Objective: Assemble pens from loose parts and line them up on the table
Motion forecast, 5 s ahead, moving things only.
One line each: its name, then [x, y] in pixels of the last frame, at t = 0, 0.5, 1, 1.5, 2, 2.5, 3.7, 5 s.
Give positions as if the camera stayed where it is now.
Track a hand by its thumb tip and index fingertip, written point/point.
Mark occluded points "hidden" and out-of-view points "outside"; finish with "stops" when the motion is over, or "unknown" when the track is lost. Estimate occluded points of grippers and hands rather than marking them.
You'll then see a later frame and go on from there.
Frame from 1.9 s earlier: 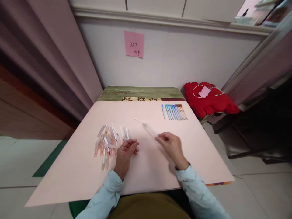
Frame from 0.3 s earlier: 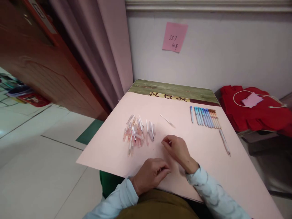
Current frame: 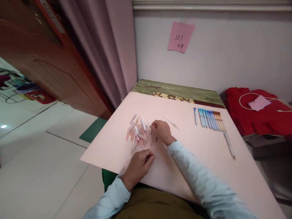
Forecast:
pen grip with white refill: [151, 131] [150, 134] [155, 135] [176, 139] [178, 144] [166, 151] [166, 136] [165, 135]
left hand: [155, 157]/[155, 162] [153, 147]/[149, 147] [158, 147]/[154, 147] [173, 156]/[170, 156] [175, 158]/[172, 156] [167, 159]/[164, 150] [133, 128]/[131, 129] [151, 138]/[157, 140]
right hand: [153, 127]/[153, 128] [150, 124]/[151, 121] [158, 128]/[159, 133] [177, 128]/[178, 133] [176, 134]/[177, 138] [173, 142]/[172, 146] [168, 140]/[167, 138] [168, 141]/[165, 139]

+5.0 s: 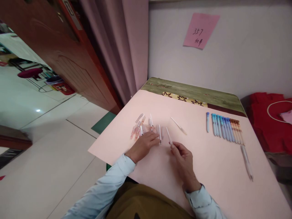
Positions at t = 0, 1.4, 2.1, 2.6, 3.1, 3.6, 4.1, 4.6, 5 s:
pen grip with white refill: [170, 140] [178, 142] [168, 146] [169, 147] [173, 149] [173, 149] [172, 149] [172, 149] [170, 150]
pink patterned pen barrel: hidden [138, 134] [152, 129] [157, 134] [160, 135] stops
left hand: [155, 141]/[161, 144] [143, 136]/[138, 142] [156, 129]/[156, 131] [163, 137]/[159, 136] [164, 138]/[161, 138] [164, 138]/[161, 137] [164, 138]/[161, 137] [165, 139]/[162, 138] [165, 140]/[162, 139]
right hand: [173, 146]/[170, 144] [179, 143]/[174, 149] [170, 151]/[168, 150] [170, 150]/[170, 147] [171, 149]/[171, 150] [171, 149]/[171, 149] [174, 148]/[169, 152] [169, 150]/[170, 149] [169, 151]/[169, 154]

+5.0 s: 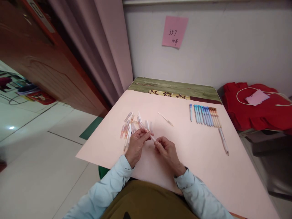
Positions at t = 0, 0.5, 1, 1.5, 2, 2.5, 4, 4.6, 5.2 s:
pen grip with white refill: [154, 139] [154, 141] [217, 144] [221, 142] [220, 148] stops
pink patterned pen barrel: [144, 129] [147, 131] [214, 132] [218, 133] [217, 135] stops
pink patterned pen barrel: hidden hidden hidden hidden hidden hidden [121, 135] [131, 147] [113, 135]
left hand: [151, 132]/[148, 133] [154, 135]/[150, 134] [165, 151]/[165, 152] [165, 151]/[166, 152] [163, 153]/[164, 154] [158, 162]/[158, 167] [123, 140]/[123, 142] [139, 144]/[138, 147] [118, 136]/[118, 137]
right hand: [155, 142]/[156, 145] [155, 145]/[156, 144] [217, 143]/[219, 144] [223, 144]/[225, 146] [193, 138]/[193, 139] [152, 132]/[151, 135] [140, 143]/[142, 144] [140, 152]/[142, 154] [146, 139]/[147, 139]

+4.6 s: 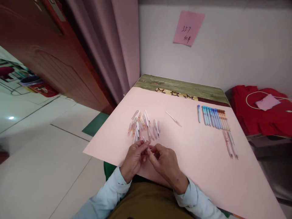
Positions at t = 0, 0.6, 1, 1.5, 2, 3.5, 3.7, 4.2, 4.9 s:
pink patterned pen barrel: [142, 145] [124, 132] [124, 135] [122, 135] [125, 132] hidden hidden hidden [148, 126]
translucent pen grip: hidden hidden [153, 136] [161, 138] [166, 134] [158, 143] [160, 140] stops
white pen refill: hidden hidden hidden hidden hidden [148, 125] [150, 124] [150, 124] [157, 132]
left hand: [150, 142]/[149, 145] [129, 133]/[128, 133] [128, 135]/[129, 133] [127, 136]/[126, 136] [133, 132]/[130, 134] [150, 124]/[146, 129] [152, 122]/[148, 127] [151, 121]/[148, 126] [157, 126]/[149, 132]
right hand: [151, 150]/[153, 153] [155, 138]/[155, 138] [155, 136]/[156, 138] [163, 137]/[164, 139] [169, 138]/[169, 141] [161, 144]/[162, 145] [162, 144]/[161, 140] stops

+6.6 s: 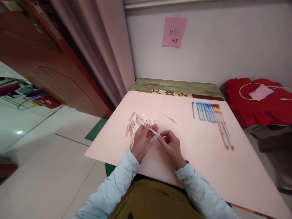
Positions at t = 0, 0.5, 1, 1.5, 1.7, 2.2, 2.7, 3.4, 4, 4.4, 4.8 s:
pink patterned pen barrel: [144, 125] [146, 125] [146, 124] [147, 124] [146, 124] [146, 125] [146, 124] [168, 117] [219, 128] [218, 129] [216, 130]
translucent pen grip: [156, 134] [157, 134] [157, 134] [157, 134] [157, 134] [157, 134] [156, 135] [173, 130] [222, 138] [221, 138] [221, 140]
left hand: [150, 124]/[149, 126] [150, 126]/[150, 126] [150, 126]/[150, 126] [151, 126]/[151, 126] [152, 126]/[151, 126] [152, 126]/[151, 126] [151, 127]/[152, 127] [150, 126]/[148, 123] [140, 128]/[139, 127] [132, 128]/[131, 127] [121, 129]/[122, 129]
right hand: [159, 137]/[161, 136] [161, 135]/[159, 136] [159, 136]/[159, 139] [160, 136]/[159, 138] [161, 135]/[158, 140] [158, 137]/[159, 138] [159, 137]/[158, 142] [176, 134]/[176, 135] [224, 141]/[225, 142] [223, 142]/[226, 143] [197, 136]/[199, 138]

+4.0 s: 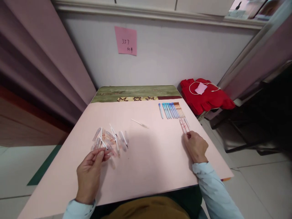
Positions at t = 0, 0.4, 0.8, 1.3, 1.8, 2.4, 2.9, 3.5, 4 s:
peach pen grip with refill: hidden hidden hidden [116, 148] [115, 147] [114, 149] [114, 152] [122, 148] [123, 147]
left hand: [105, 151]/[105, 149] [94, 154]/[94, 152] [79, 161]/[81, 159] [79, 165]/[81, 163] [84, 164]/[87, 163] [100, 150]/[106, 148] [112, 146]/[114, 149] [84, 153]/[87, 152] [81, 156]/[81, 157]
right hand: [187, 134]/[188, 135] [186, 135]/[189, 136] [165, 139]/[167, 139] [119, 159]/[123, 158] [123, 156]/[127, 155] [118, 156]/[123, 161] [119, 159]/[120, 162] [125, 151]/[127, 150] [124, 152]/[127, 152]

